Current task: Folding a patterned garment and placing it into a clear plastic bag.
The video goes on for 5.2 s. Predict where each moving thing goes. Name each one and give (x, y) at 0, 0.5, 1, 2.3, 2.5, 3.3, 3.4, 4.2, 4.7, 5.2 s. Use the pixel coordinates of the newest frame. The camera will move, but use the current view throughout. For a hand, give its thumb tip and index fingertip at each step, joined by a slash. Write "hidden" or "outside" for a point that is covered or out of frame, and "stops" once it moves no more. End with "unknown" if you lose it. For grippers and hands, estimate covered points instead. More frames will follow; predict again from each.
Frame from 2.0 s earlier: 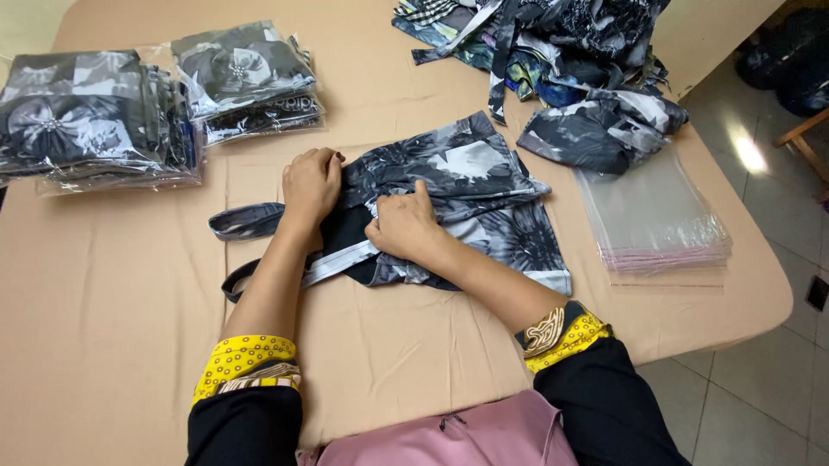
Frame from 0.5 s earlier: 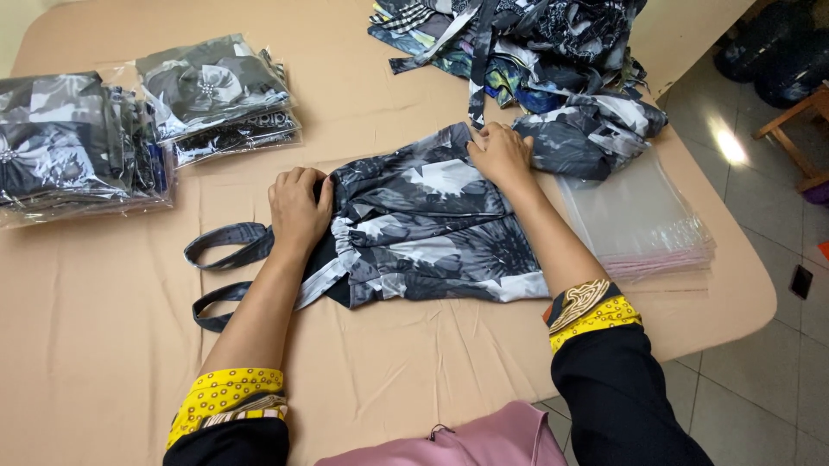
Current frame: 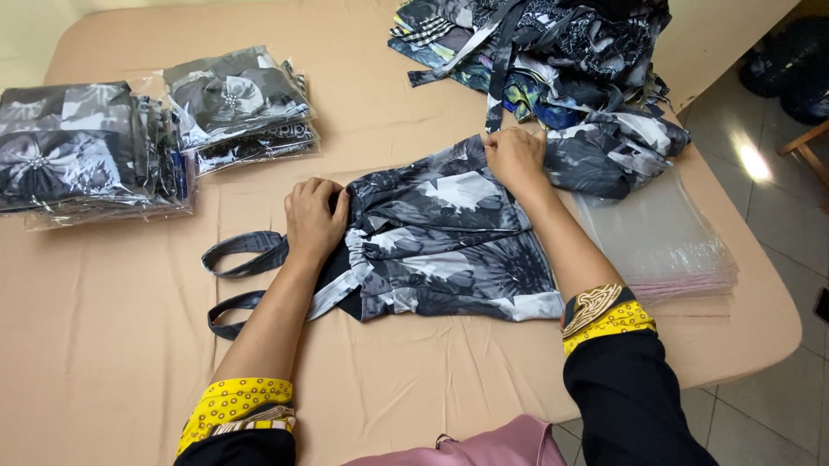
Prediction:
grey floral garment with straps: (438, 237) (436, 236) (437, 234) (429, 232) (435, 233) (433, 235) (432, 233) (433, 220) (426, 213) (427, 215)
left hand: (347, 194)/(342, 196) (343, 191)/(340, 195) (345, 190)/(342, 194) (417, 323)/(418, 279) (397, 316)/(407, 286) (364, 300)/(379, 271) (338, 276)/(360, 251) (378, 288)/(379, 283) (362, 251)/(366, 239) (378, 257)/(385, 229)
right hand: (487, 148)/(485, 147) (478, 153)/(473, 136) (509, 188)/(506, 180) (459, 320)/(452, 272) (487, 319)/(466, 286) (573, 290)/(557, 271) (554, 298)/(540, 272) (564, 262)/(563, 249) (517, 192)/(520, 182) (506, 212)/(512, 196)

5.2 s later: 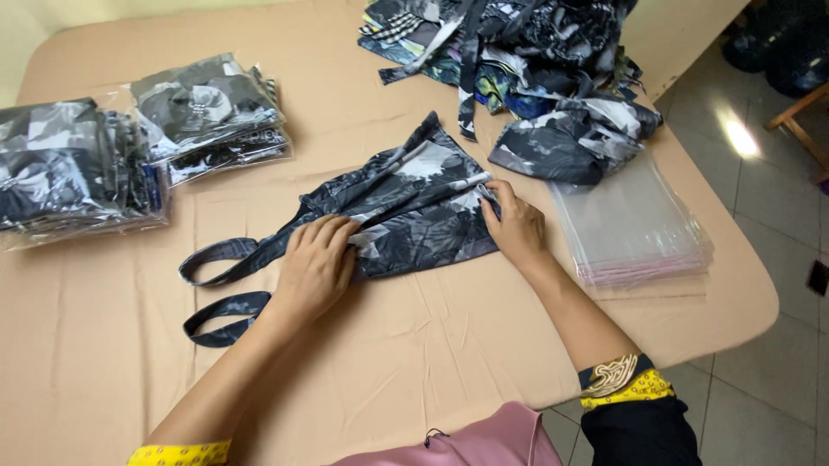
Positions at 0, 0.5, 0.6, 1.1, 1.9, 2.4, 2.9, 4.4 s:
grey floral garment with straps: (402, 210) (401, 208) (400, 210) (399, 218) (396, 219) (397, 215) (401, 226) (401, 241)
left hand: (353, 254)/(359, 225) (357, 240)/(349, 209) (358, 241)/(349, 209) (355, 242)/(347, 212) (354, 243)/(345, 214) (366, 258)/(347, 254) (374, 284)/(368, 276) (308, 192)/(310, 187)
right hand: (482, 202)/(488, 186) (475, 182)/(481, 161) (443, 182)/(441, 161) (381, 177)/(372, 168) (408, 172)/(406, 160) (455, 232)/(450, 213) (443, 245)/(438, 220) (398, 234)/(399, 197)

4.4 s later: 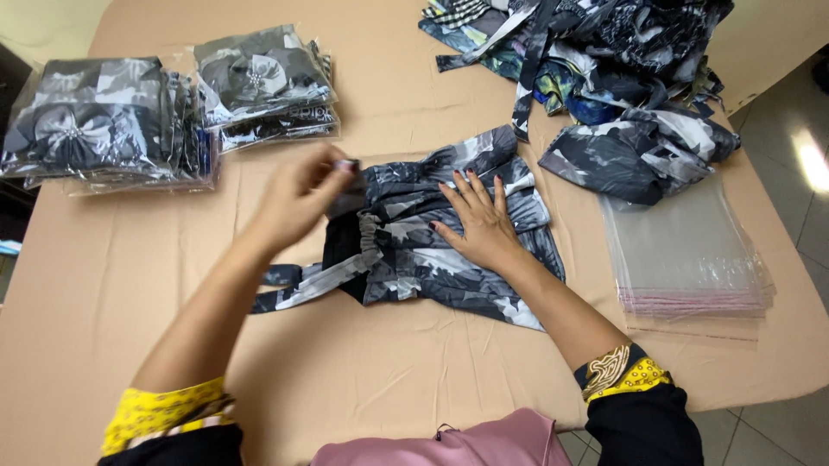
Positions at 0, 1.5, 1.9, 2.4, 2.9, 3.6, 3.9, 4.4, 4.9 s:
left hand: (351, 173)/(353, 168) (377, 242)/(353, 192) (377, 241)/(357, 194) (372, 244)/(375, 204) stops
right hand: (434, 225)/(440, 187) (445, 228)/(455, 197) (450, 207)/(455, 202) stops

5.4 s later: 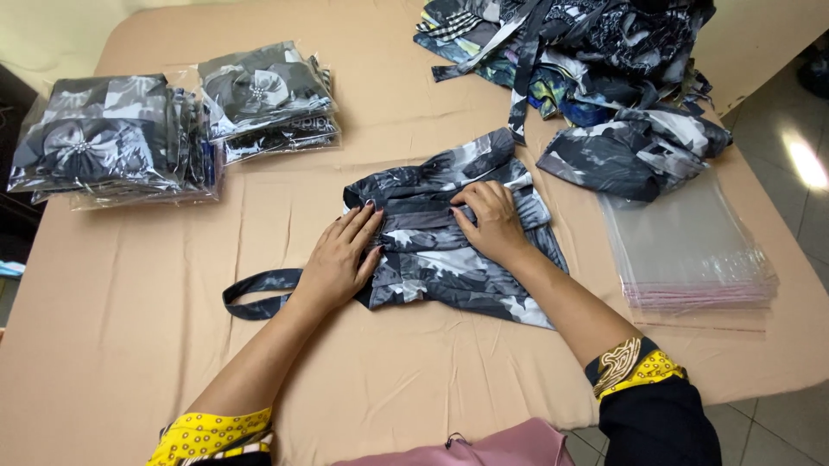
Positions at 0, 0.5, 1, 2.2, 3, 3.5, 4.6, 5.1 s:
left hand: (379, 251)/(382, 212) (340, 281)/(332, 248) (258, 318)/(261, 278) (383, 281)/(345, 223) (372, 287)/(364, 232) stops
right hand: (455, 212)/(455, 205) (456, 211)/(455, 204) (455, 212)/(455, 206) (437, 234)/(434, 224) (456, 230)/(459, 224) (462, 214)/(467, 197) (473, 189)/(465, 172) (457, 235)/(460, 214)

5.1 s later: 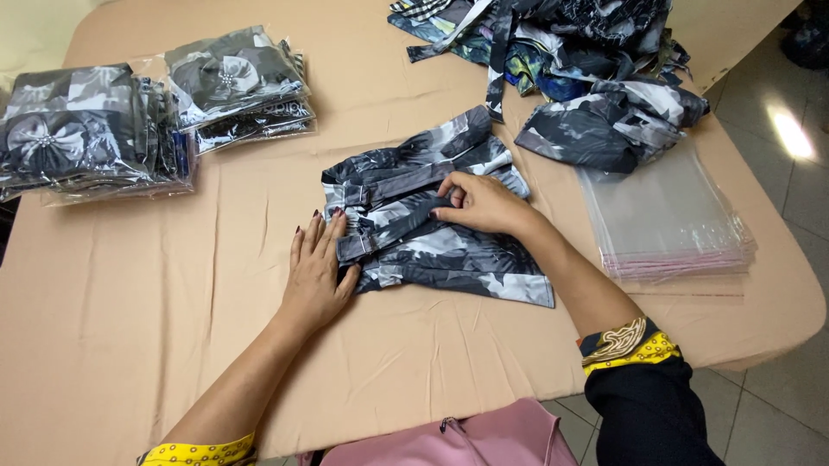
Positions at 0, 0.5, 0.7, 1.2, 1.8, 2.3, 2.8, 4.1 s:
left hand: (355, 271)/(344, 215) (359, 272)/(332, 215) (362, 275)/(345, 222) (354, 271)/(337, 255) (332, 254)/(341, 235) (334, 244)/(338, 243) (346, 233)/(351, 224) (388, 234)/(382, 195)
right hand: (439, 216)/(442, 195) (461, 207)/(465, 199) (464, 227)/(469, 218) (447, 232)/(445, 213) (456, 231)/(455, 214) (460, 228)/(453, 217) (451, 232)/(450, 212) (457, 196)/(449, 178)

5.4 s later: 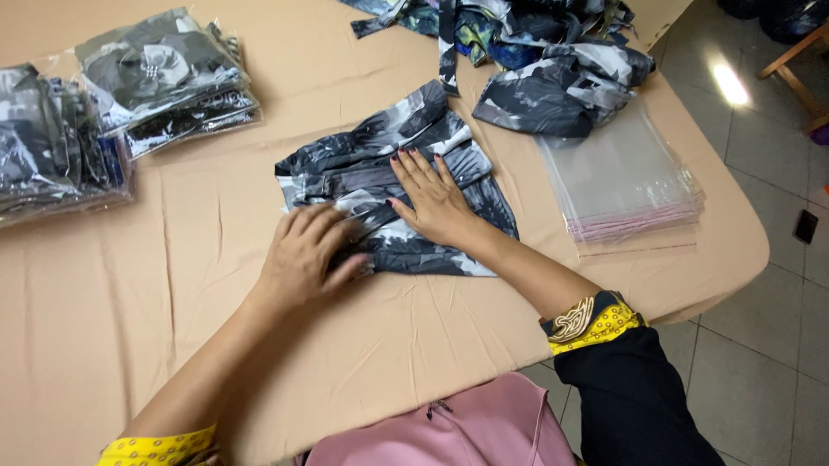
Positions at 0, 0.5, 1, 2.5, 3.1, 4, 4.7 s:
grey floral garment with straps: (391, 197) (391, 192) (393, 182) (388, 173) (381, 177) (386, 195) (390, 194)
left hand: (366, 259)/(357, 221) (341, 252)/(341, 243) (338, 247)/(338, 238) (376, 245)/(381, 214) (357, 221)/(361, 191) (358, 222)/(360, 194) (353, 212)/(331, 171)
right hand: (392, 202)/(392, 161) (395, 201)/(393, 161) (444, 261)/(431, 233) (468, 160)/(474, 148) (433, 158)/(433, 139) (370, 182)/(365, 180) (380, 184)/(369, 180)

